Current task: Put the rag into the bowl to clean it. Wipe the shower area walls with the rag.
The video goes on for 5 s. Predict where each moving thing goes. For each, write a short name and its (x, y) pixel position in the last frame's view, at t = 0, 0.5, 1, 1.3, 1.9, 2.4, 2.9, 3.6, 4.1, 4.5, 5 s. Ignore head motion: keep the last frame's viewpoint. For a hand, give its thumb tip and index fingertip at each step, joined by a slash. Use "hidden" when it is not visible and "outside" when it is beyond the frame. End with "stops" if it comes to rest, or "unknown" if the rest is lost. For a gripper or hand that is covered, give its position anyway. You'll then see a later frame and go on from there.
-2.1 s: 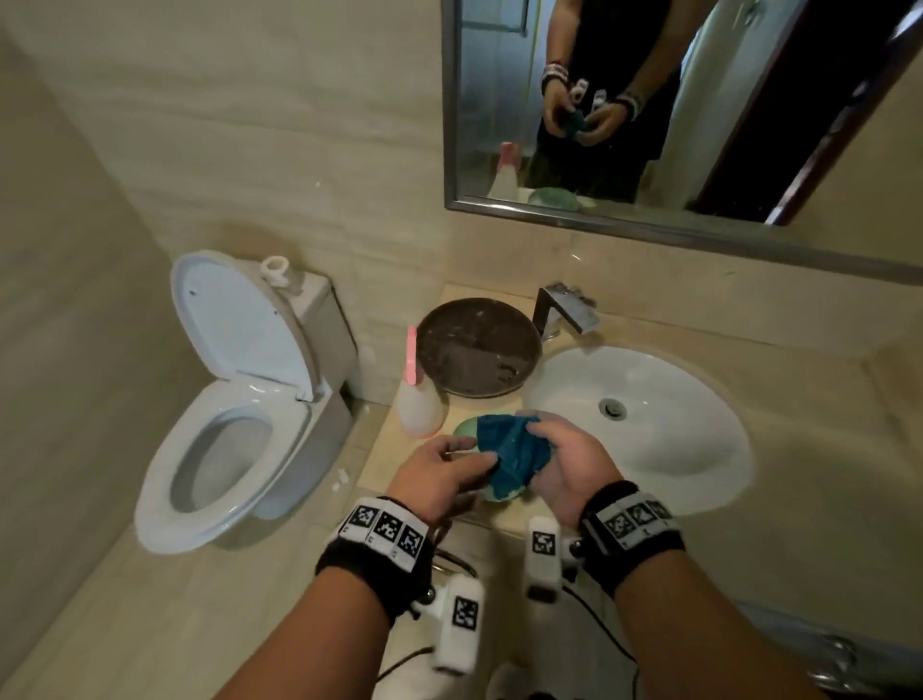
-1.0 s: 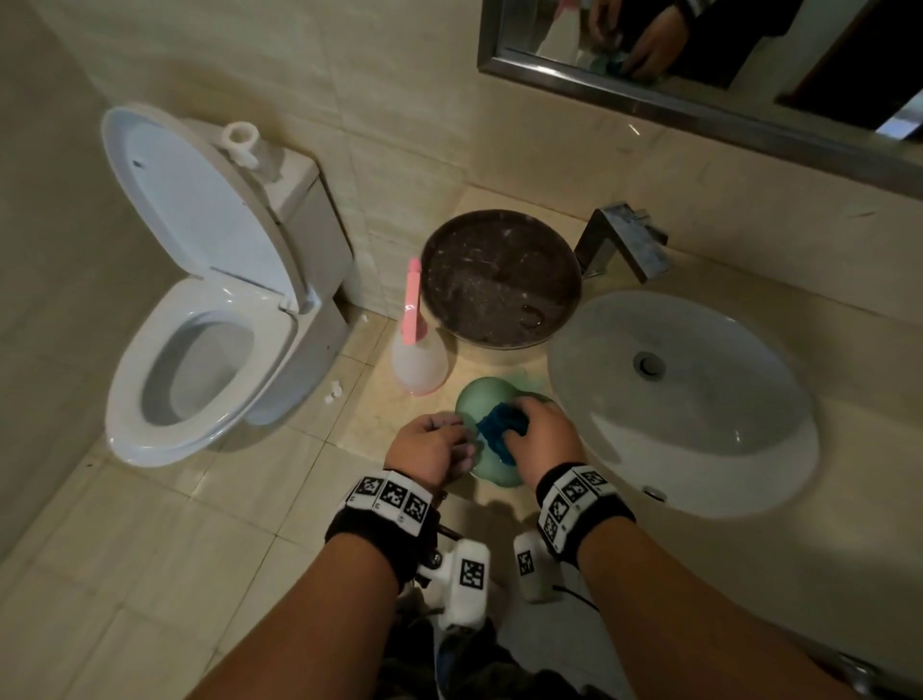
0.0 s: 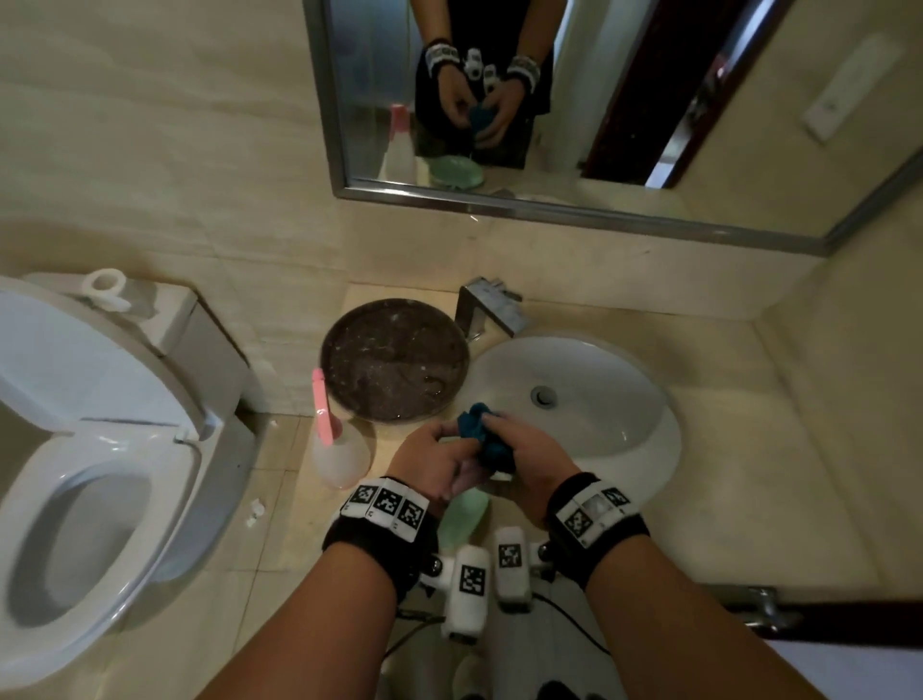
teal rag: (485, 436) (576, 412) (608, 390) (626, 393) (758, 506) outside hidden hidden hidden hidden hidden
left hand: (475, 448)/(471, 436) (518, 415)/(523, 408) (559, 384)/(557, 376) (582, 386)/(580, 379) (741, 514)/(737, 496) outside unknown
right hand: (482, 422)/(472, 418) (568, 411)/(565, 399) (609, 392)/(600, 391) (614, 388)/(615, 377) (808, 502)/(798, 491) outside unknown

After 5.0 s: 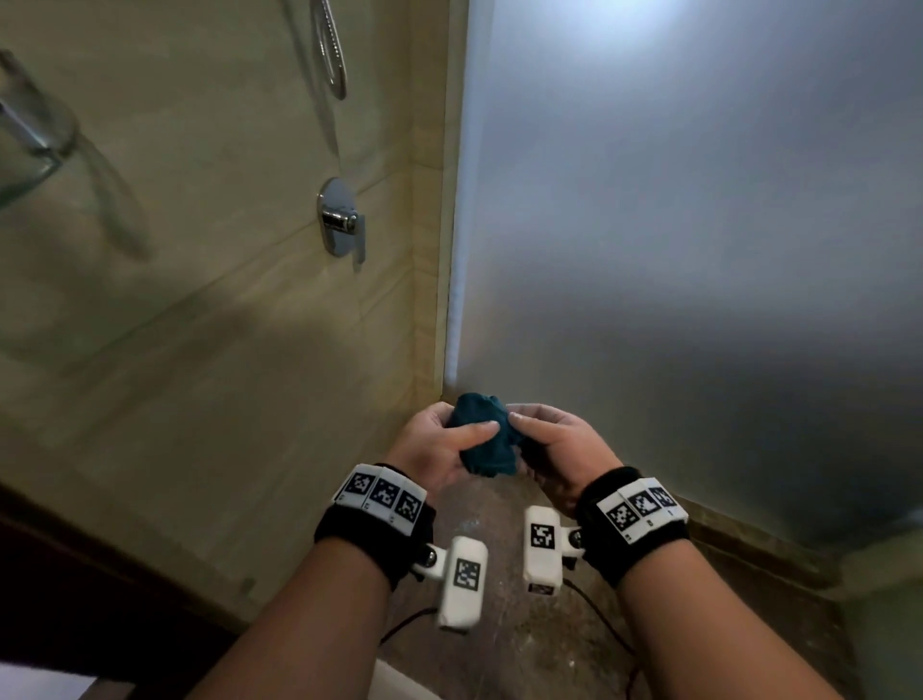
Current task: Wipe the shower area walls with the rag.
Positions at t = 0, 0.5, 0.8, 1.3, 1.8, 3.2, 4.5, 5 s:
teal rag: (485, 433) (477, 424) (482, 413) (462, 381) (496, 379) (517, 348) (526, 324) (526, 260)
left hand: (492, 432)/(484, 426) (447, 408)/(434, 413) (444, 397)/(419, 395) (462, 353)/(453, 356) (487, 379)/(477, 349) (472, 338)/(485, 358) (513, 313)/(517, 303) (500, 223)/(500, 215)
right hand: (510, 420)/(502, 416) (550, 406)/(553, 397) (551, 387)/(553, 378) (516, 364)/(519, 340) (499, 368)/(496, 365) (538, 307)/(530, 302) (551, 307)/(521, 315) (545, 239)/(524, 253)

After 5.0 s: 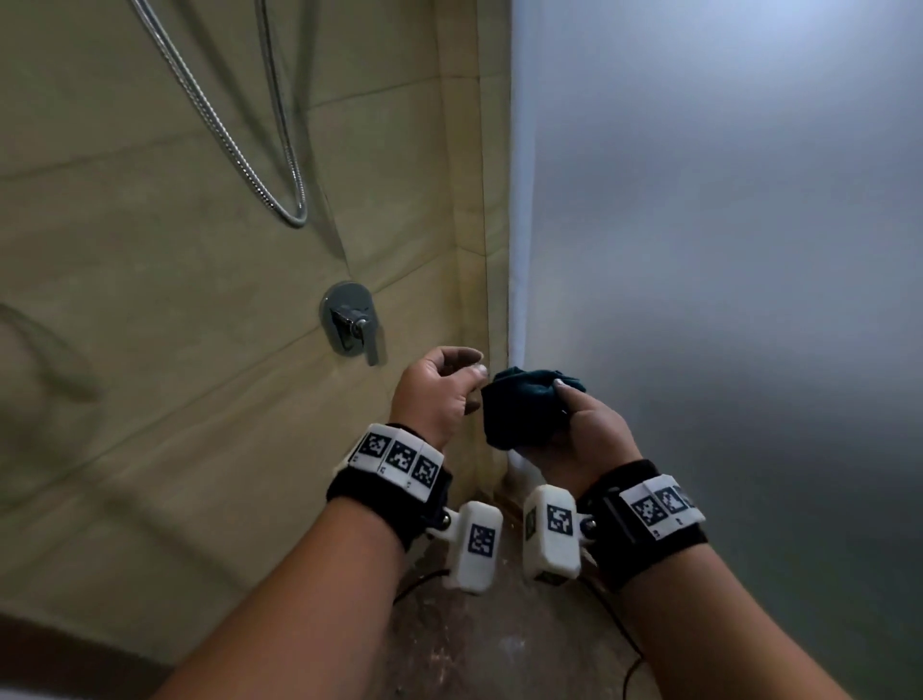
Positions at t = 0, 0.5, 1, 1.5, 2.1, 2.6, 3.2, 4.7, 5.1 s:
teal rag: (525, 407) (486, 251) (428, 11) outside outside outside outside outside outside
left hand: (478, 367)/(478, 358) (403, 170)/(397, 158) outside outside outside outside outside outside outside
right hand: (550, 384)/(529, 393) (492, 223)/(482, 220) outside outside outside outside outside outside outside

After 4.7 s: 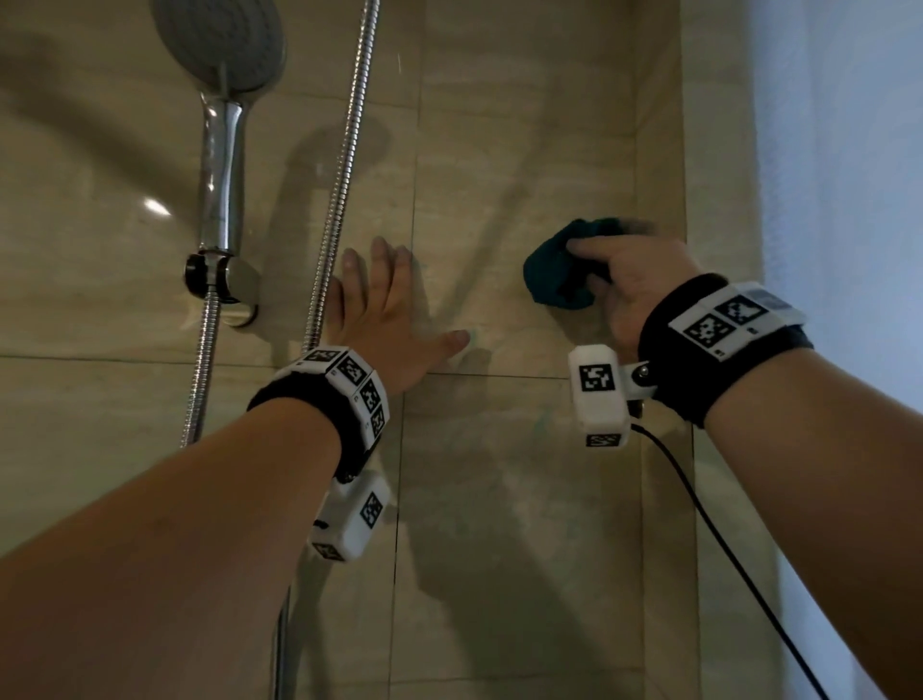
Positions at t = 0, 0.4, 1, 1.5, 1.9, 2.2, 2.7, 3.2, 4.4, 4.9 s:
teal rag: (565, 266) (611, 213) (602, 245) (596, 325) (596, 204) (587, 239) (542, 322) (562, 177) (574, 295) (568, 165)
metal shower hose: (316, 310) (316, 310) (316, 310) (316, 310) (316, 310) (316, 310) (272, 290) (271, 307) stops
left hand: (470, 332)/(400, 248) (469, 332)/(401, 248) (458, 320)/(401, 249) (452, 314)/(402, 251) (442, 312)/(402, 251) (446, 312)/(405, 253) (419, 276)/(373, 215) (414, 280)/(370, 218) (420, 284)/(372, 222) (422, 288)/(372, 221)
right hand: (564, 237)/(592, 220) (619, 212)/(602, 197) (566, 262)/(583, 229) (575, 347)/(576, 301) (585, 234)/(580, 185) (584, 278)/(565, 221) (537, 364)/(518, 296) (568, 205)/(547, 154) (568, 325)/(558, 268) (566, 191)/(553, 140)

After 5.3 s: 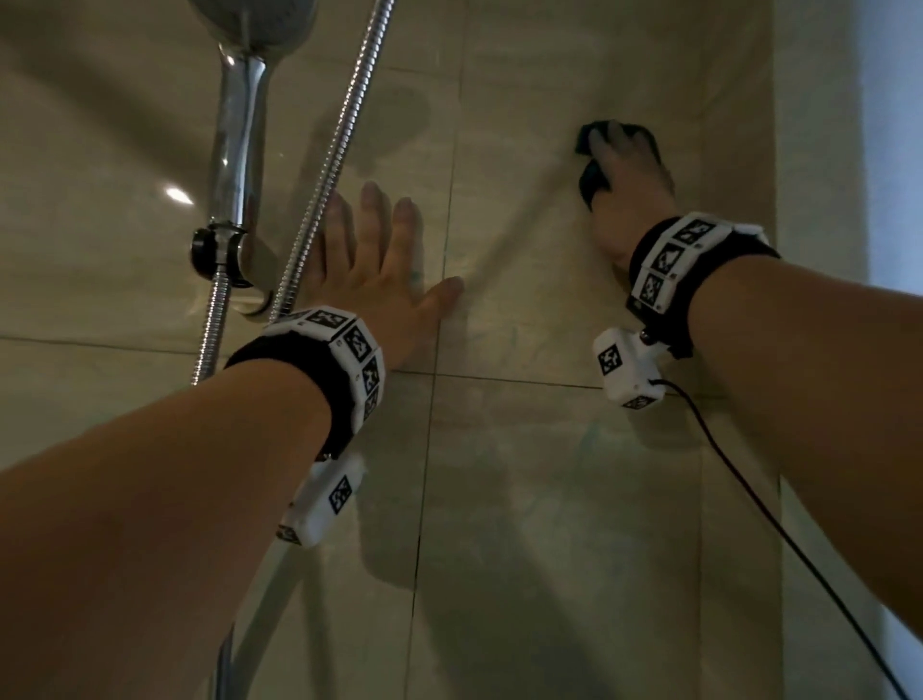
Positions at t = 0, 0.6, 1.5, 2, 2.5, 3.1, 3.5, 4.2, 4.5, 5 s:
teal rag: (614, 156) (535, 328) (517, 198) (488, 340) (489, 187) (466, 319) (499, 177) (474, 305) (480, 294) (477, 304)
metal shower hose: (286, 293) (286, 293) (256, 282) (245, 302) (237, 317) (237, 317) (237, 317) (211, 330) (231, 324) (194, 97)
left hand: (456, 280)/(405, 202) (449, 276)/(405, 204) (397, 272)/(392, 198) (408, 325)/(329, 228) (417, 360)/(334, 233) (416, 360)/(333, 232) (414, 362)/(334, 233) (406, 440)/(422, 320) (392, 409)/(463, 320) (244, 290)/(301, 168)
right hand: (608, 193)/(594, 133) (529, 373)/(504, 305) (523, 243)/(485, 177) (503, 383)/(452, 331) (504, 233)/(461, 167) (483, 361)/(436, 308) (495, 217)/(472, 155) (474, 357)/(440, 280) (460, 353)/(438, 280) (475, 358)/(440, 279)

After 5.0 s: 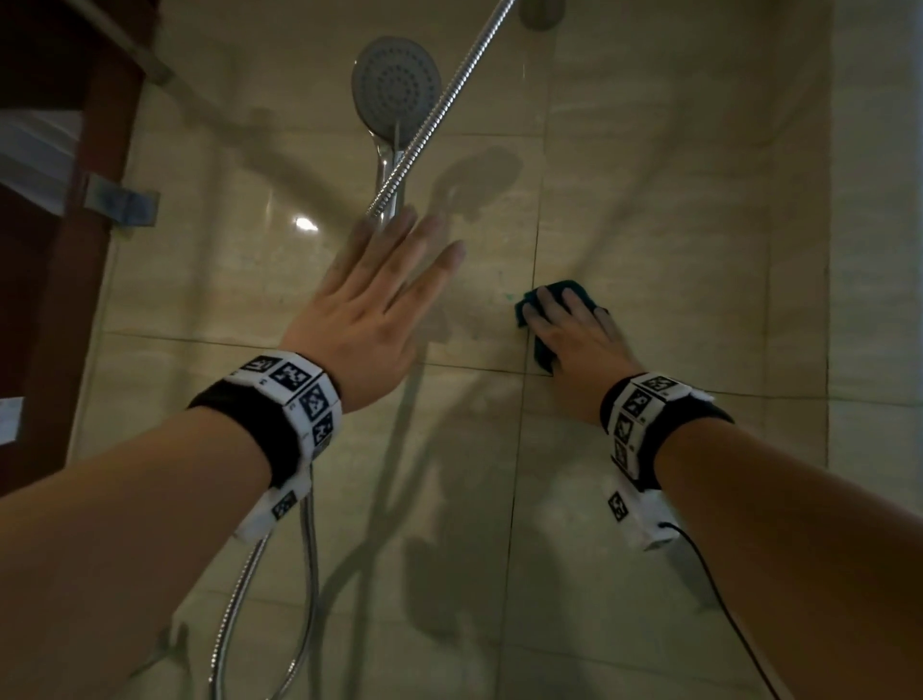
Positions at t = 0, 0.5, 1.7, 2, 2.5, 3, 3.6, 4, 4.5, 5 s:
teal rag: (558, 318) (557, 318) (550, 167) (534, 205) (517, 236) (506, 235) (452, 319) (496, 220) (483, 232) (433, 285)
metal shower hose: (382, 202) (382, 324) (376, 314) stops
chrome handheld shower head: (392, 144) (392, 144) (386, 154) (372, 140) (355, 159) stops
left hand: (403, 317)/(444, 239) (402, 336)/(359, 252) (404, 314)/(360, 247) (408, 312)/(364, 247) (407, 308)/(367, 249) stops
right hand: (556, 361)/(528, 298) (562, 362)/(531, 299) (553, 202)/(529, 148) (535, 242)/(515, 188) (516, 282)/(490, 220) (506, 269)/(484, 220) (459, 357)/(426, 311) (495, 249)/(476, 200) (477, 272)/(457, 223) (433, 251)/(421, 245)

